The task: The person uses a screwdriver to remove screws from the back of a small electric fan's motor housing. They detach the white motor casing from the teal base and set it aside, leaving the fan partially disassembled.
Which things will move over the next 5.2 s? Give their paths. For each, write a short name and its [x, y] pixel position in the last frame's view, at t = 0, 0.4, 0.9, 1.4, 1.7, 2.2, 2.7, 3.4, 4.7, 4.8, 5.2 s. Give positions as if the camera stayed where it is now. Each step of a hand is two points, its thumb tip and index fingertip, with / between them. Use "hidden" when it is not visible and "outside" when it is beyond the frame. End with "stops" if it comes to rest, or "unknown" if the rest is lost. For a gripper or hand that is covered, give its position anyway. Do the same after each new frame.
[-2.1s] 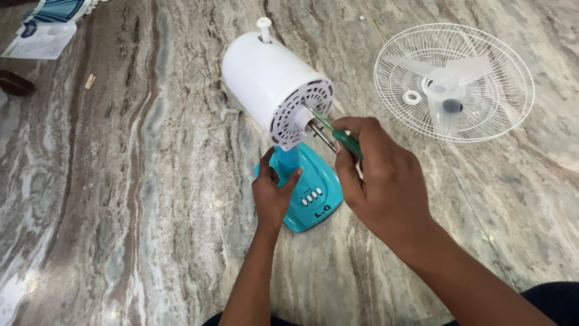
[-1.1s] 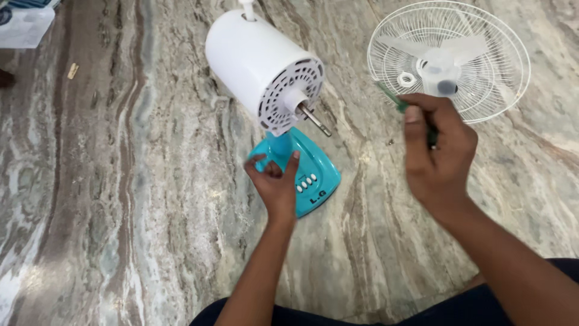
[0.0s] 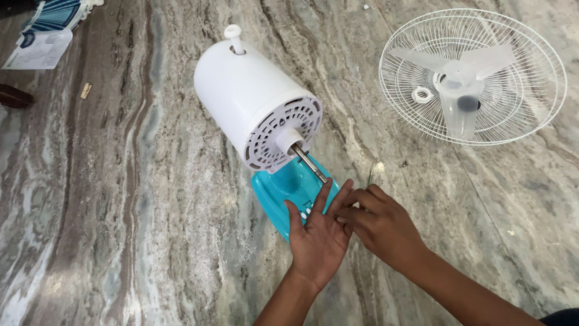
table fan body with white motor and teal base: [276, 145] [276, 145] [268, 146] [285, 212] [296, 226] [349, 247] [380, 245] [360, 246] [331, 235] stops
left hand: [284, 197]/[334, 178] [285, 204]/[332, 181] [291, 176]/[233, 152] [312, 206]/[296, 192] [326, 215]/[308, 212] [327, 227]/[319, 227] [361, 233]/[364, 223] [304, 266]/[251, 222] [308, 260]/[270, 201] [306, 262]/[269, 202] [302, 260]/[267, 202]
right hand: [349, 227]/[339, 215] [352, 234]/[340, 222] [346, 210]/[351, 202] [379, 165]/[381, 164] [387, 161]/[389, 160] [380, 255]/[378, 240] [398, 249]/[401, 239] [368, 215]/[374, 207] [334, 205]/[334, 200] stops

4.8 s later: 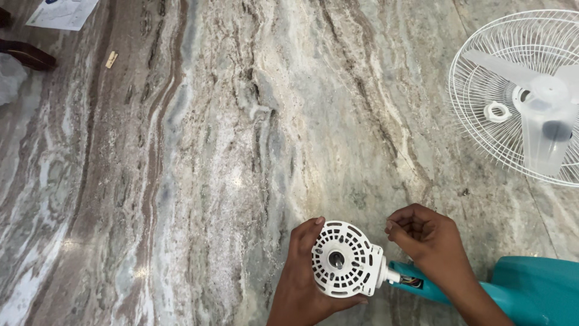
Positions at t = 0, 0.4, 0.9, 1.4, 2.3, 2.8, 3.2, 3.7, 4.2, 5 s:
table fan body with white motor and teal base: [416, 284] [417, 285] [416, 285] [412, 281] [435, 299] [438, 305] [448, 309] [447, 310] outside [438, 307]
left hand: [365, 300]/[326, 225] [361, 298]/[326, 225] [361, 297]/[325, 224] [363, 289]/[325, 213] [367, 289]/[324, 209] stops
right hand: [391, 228]/[390, 223] [392, 229]/[390, 222] [393, 229]/[387, 218] [398, 235]/[390, 226] [362, 250]/[362, 238] [367, 245]/[366, 241] [370, 238]/[365, 231] [367, 243]/[366, 234] [365, 236]/[368, 230] [368, 245]/[367, 231]

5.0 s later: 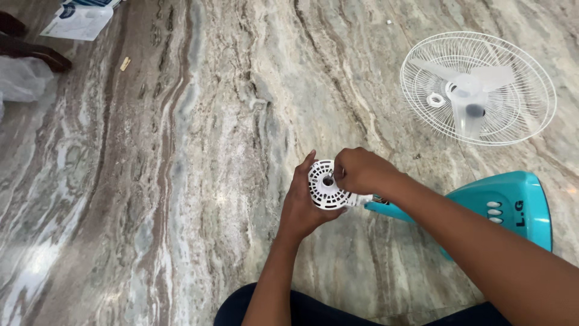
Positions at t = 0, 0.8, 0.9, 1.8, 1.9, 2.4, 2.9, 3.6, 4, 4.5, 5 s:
table fan body with white motor and teal base: [391, 211] [401, 209] [401, 209] [400, 210] [394, 211] [430, 209] [429, 208] [385, 207] [376, 204] [374, 205] [370, 205]
right hand: [342, 186]/[341, 178] [342, 185]/[342, 178] [342, 185]/[341, 178] [348, 177]/[348, 170] [348, 187]/[349, 179] [348, 192]/[351, 187] [342, 194]/[345, 180] [355, 173]/[358, 174] [355, 183]/[358, 177] [346, 186]/[346, 181] [346, 186]/[343, 182]

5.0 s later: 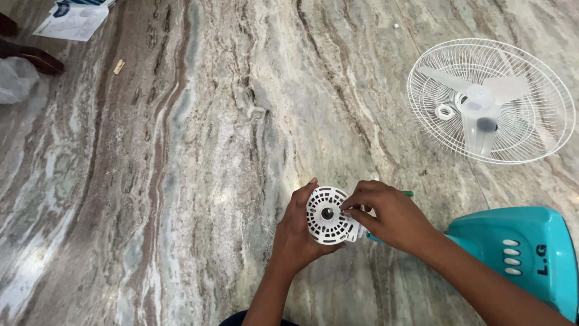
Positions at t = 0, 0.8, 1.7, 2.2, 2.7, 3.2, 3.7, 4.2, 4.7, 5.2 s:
table fan body with white motor and teal base: [375, 238] [391, 244] [406, 240] [407, 244] [408, 243] [409, 246] [410, 247] [391, 234] [415, 256] [407, 244]
green-handled screwdriver: [407, 194] [407, 194] [407, 194] [407, 194] [407, 194] [407, 194] [407, 194] [407, 194] [407, 194] [391, 190]
right hand: [349, 216]/[345, 210] [345, 220]/[347, 214] [350, 218]/[348, 211] [347, 215]/[347, 209] [354, 215]/[347, 210] [354, 216]/[346, 208] [381, 214]/[381, 183] [394, 252]/[390, 229] [391, 232]/[390, 224] [399, 193]/[403, 189]

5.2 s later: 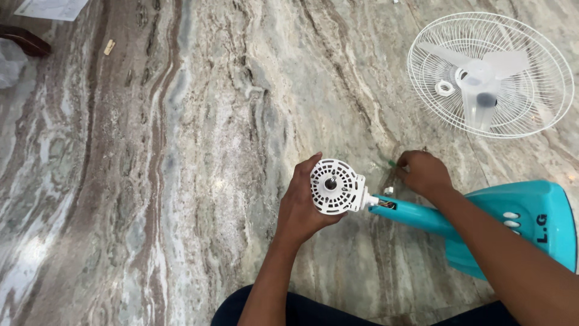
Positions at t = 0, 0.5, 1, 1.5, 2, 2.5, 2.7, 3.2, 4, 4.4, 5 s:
table fan body with white motor and teal base: [409, 213] [410, 215] [398, 215] [395, 215] [391, 214] [391, 214] [397, 215] [407, 216] stops
green-handled screwdriver: [392, 164] [378, 157] [366, 163] [362, 167] [360, 167] [362, 163] [354, 168] [356, 179] [355, 173] [358, 176] [352, 184]
right hand: [398, 169]/[402, 165] [382, 158]/[378, 144] [374, 169]/[366, 142] [368, 174]/[362, 147] [367, 174]/[361, 147] [349, 172]/[358, 155] [352, 174]/[355, 159] [361, 171]/[384, 166] [370, 169]/[362, 156] [364, 164]/[383, 164] [357, 179]/[372, 175]

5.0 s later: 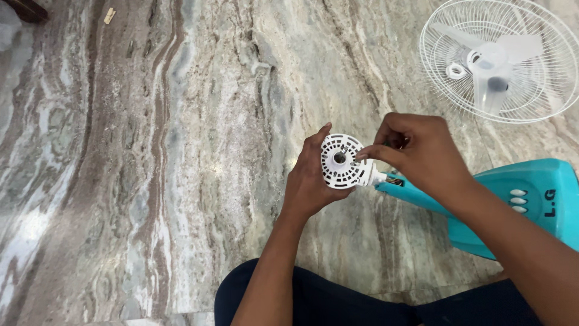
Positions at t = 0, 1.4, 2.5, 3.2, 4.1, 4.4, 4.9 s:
table fan body with white motor and teal base: [412, 194] [413, 192] [406, 195] [402, 194] [404, 193] [401, 192] [396, 185]
green-handled screwdriver: [364, 156] [374, 146] [362, 156] [364, 144] [367, 151] [368, 147] [361, 147]
left hand: [354, 189]/[327, 124] [353, 190]/[326, 123] [356, 190]/[327, 122] [356, 189]/[328, 121] [357, 187]/[328, 122] [363, 190]/[329, 124] [353, 145]/[365, 115]
right hand: [366, 154]/[382, 151] [388, 147]/[382, 136] [358, 147]/[389, 158] [366, 151]/[365, 132] [358, 137]/[382, 141] [374, 148]/[362, 121] [366, 145]/[370, 140]

